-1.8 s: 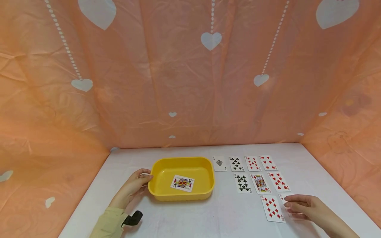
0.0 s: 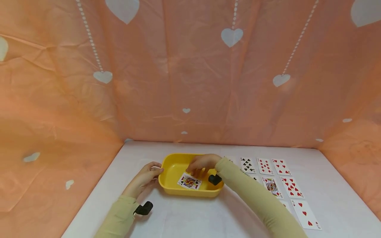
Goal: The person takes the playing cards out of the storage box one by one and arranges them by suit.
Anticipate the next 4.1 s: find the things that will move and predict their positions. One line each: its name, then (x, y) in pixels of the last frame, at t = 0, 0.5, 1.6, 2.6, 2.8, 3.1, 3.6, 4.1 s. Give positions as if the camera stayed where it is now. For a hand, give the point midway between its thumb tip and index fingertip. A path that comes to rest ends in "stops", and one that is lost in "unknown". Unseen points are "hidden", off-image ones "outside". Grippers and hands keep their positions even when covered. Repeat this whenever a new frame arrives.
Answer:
jack of spades playing card: (190, 181) (184, 186) (182, 186) (176, 184) stops
right hand: (187, 174) (181, 180) (177, 184) (175, 177) (174, 178) (174, 179) (174, 179) (178, 178)

